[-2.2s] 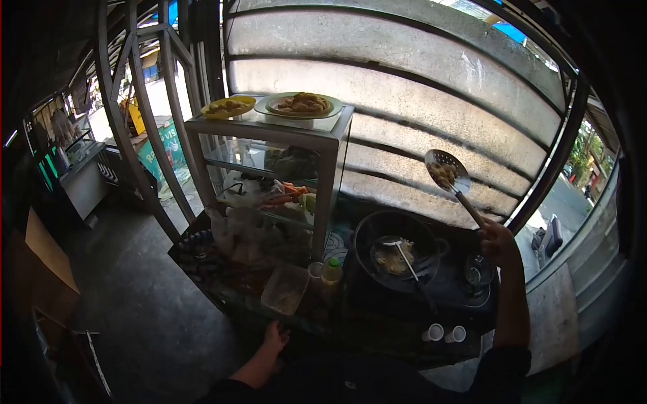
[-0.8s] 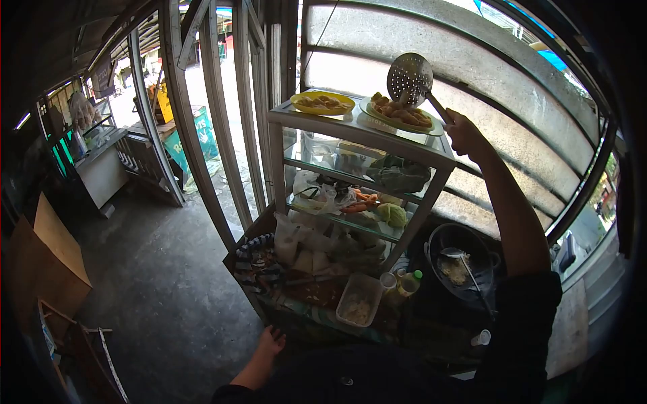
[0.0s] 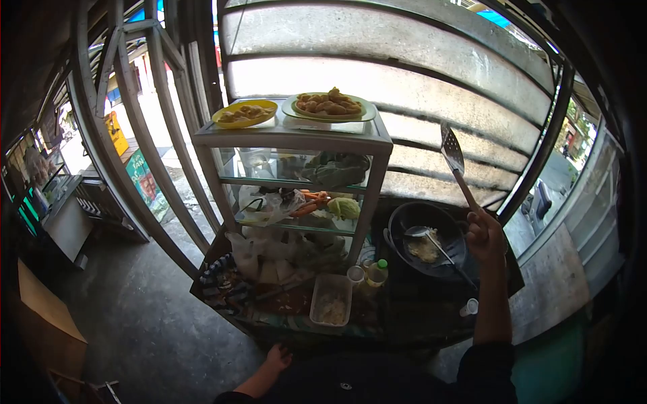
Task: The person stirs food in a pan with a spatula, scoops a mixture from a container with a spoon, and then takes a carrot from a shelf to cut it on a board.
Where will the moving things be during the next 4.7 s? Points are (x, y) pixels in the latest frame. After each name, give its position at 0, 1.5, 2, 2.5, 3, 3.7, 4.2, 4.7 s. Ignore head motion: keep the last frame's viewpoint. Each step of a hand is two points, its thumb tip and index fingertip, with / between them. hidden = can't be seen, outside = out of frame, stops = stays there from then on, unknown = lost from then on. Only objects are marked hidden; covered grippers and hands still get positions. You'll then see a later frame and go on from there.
perforated metal skimmer with wooden handle: (456, 165) (496, 246) stops
metal spatula with black handle: (445, 254) (445, 254) (445, 254) (468, 245) (470, 248) (464, 249) (449, 246) (446, 250)
left hand: (280, 344)/(283, 344) (364, 362)/(363, 363) (376, 353)/(371, 353) (375, 362)/(374, 364) (371, 356)/(368, 357) (339, 323)/(335, 324) (336, 317)/(335, 326) (341, 324)/(336, 329)
right hand: (482, 210)/(475, 203) (512, 272)/(506, 272) (479, 285)/(482, 271) (486, 275)/(485, 269) (488, 278)/(487, 271) (482, 283)/(478, 278) (472, 280)/(474, 267) (469, 283)/(470, 267)

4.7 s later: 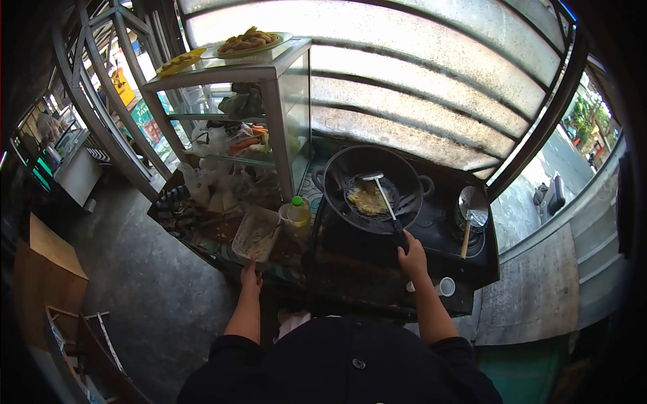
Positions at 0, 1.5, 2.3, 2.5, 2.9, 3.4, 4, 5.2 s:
metal spatula with black handle: (387, 203) (385, 205) (385, 205) (387, 206) (402, 198) (404, 214) (403, 212) (401, 204)
left hand: (252, 258)/(252, 263) (232, 247)/(236, 255) (238, 252)/(241, 257) (238, 251)/(240, 257) (240, 256)/(239, 253) (248, 246)/(249, 246) (248, 247)/(254, 250) (248, 249)/(252, 253)
right hand: (401, 249)/(407, 230) (282, 277)/(285, 277) (389, 253)/(406, 239) (399, 252)/(412, 241) (413, 242)/(420, 235) (414, 250)/(418, 235) (415, 249)/(420, 233) (411, 246)/(415, 228)

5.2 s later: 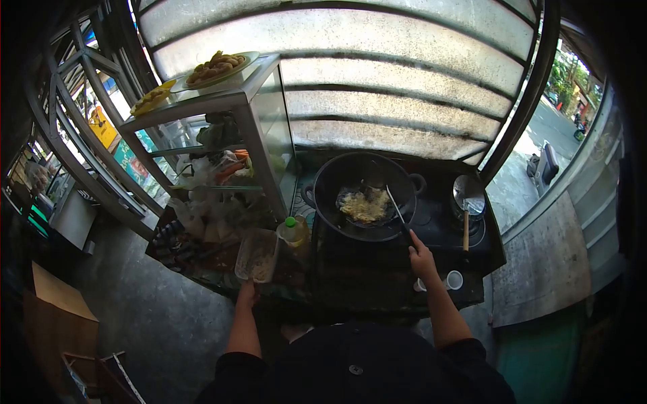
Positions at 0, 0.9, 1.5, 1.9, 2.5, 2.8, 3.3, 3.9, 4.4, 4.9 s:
metal spatula with black handle: (395, 208) (399, 214) (405, 210) (408, 217) (380, 223) (402, 214) (395, 211) (384, 224) (390, 215) (381, 216)
yellow scrambled egg mixture: (365, 205) (363, 208) (364, 204) (363, 203) (350, 200) (367, 199) (361, 206) (360, 204) (364, 205) (367, 203)
right hand: (412, 249)/(413, 230) (421, 253)/(420, 235) (424, 248)/(423, 235) (426, 248)/(426, 235) (410, 249)/(405, 240) (425, 248)/(425, 234) (437, 254)/(430, 230) (422, 255)/(415, 244) (417, 254)/(417, 235) (406, 263)/(406, 242)

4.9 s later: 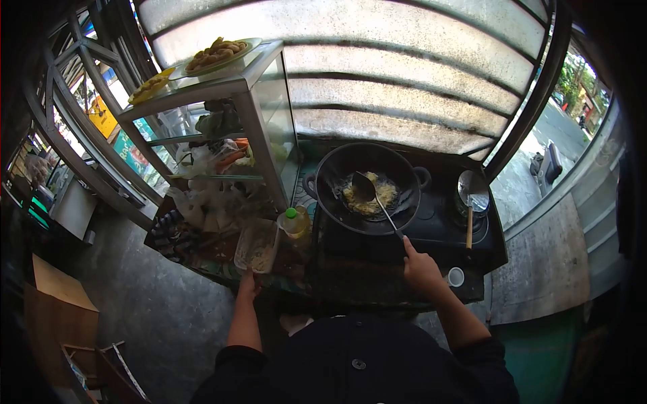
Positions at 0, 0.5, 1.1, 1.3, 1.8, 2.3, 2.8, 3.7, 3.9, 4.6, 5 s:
metal spatula with black handle: (384, 210) (380, 215) (398, 203) (384, 203) (396, 208) (393, 209) (392, 214) (405, 206) (396, 210) (394, 212) (401, 204)
right hand: (409, 259)/(410, 238) (415, 249)/(414, 230) (420, 247)/(422, 226) (415, 245)/(415, 225) (426, 254)/(426, 232) (425, 250)/(423, 230) (424, 245)/(419, 234) (439, 247)/(438, 227) (431, 249)/(429, 231) (439, 253)/(433, 235) (436, 248)/(433, 229)

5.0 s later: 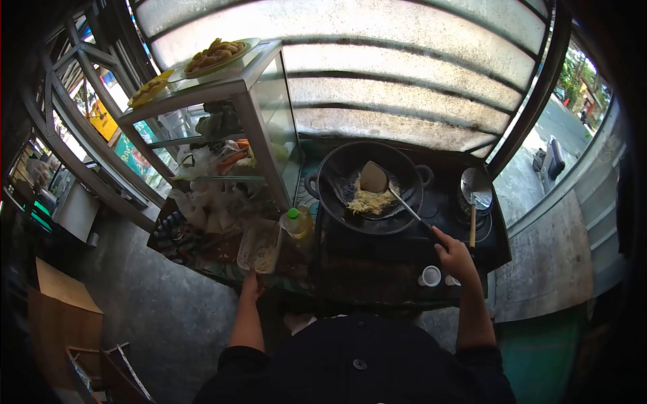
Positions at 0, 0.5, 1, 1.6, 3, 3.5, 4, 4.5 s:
metal spatula with black handle: (403, 203) (414, 208) (394, 204) (428, 188) (401, 209) (425, 194) (377, 221) (389, 198)
yellow scrambled egg mixture: (371, 198) (366, 197) (355, 193) (369, 194) (357, 196) (367, 195) (349, 196) (351, 196)
right hand: (439, 248)/(436, 229) (436, 243)/(436, 226) (422, 239)/(420, 227) (456, 226)/(456, 208) (438, 243)/(435, 231) (452, 236)/(451, 219) (418, 243)/(410, 237) (426, 238)/(422, 220)

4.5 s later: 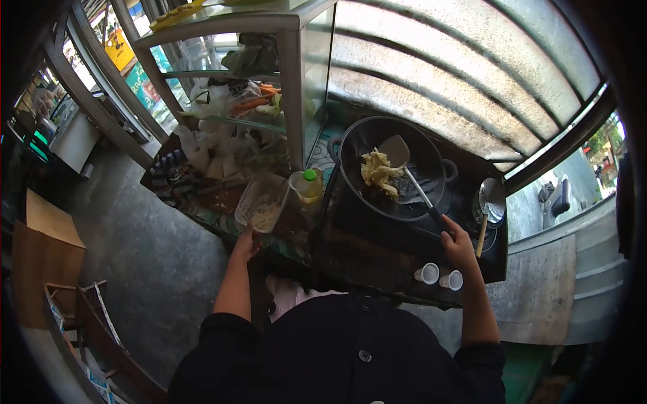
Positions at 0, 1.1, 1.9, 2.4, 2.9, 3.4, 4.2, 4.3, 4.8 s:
metal spatula with black handle: (417, 185) (397, 179) (384, 204) (410, 207) (390, 189) (399, 186) (395, 179) (389, 178) (386, 178)
yellow scrambled egg mixture: (380, 172) (368, 166) (348, 163) (359, 162) (350, 159) (362, 159) (354, 159) (354, 160) (362, 164)
right hand: (444, 236)/(444, 217) (413, 242)/(415, 220) (392, 273)/(401, 261) (402, 262)/(416, 251) (386, 247)/(397, 239) (391, 237)/(403, 227) (386, 240)/(401, 229) (385, 239)/(399, 226) (379, 230)/(387, 222)

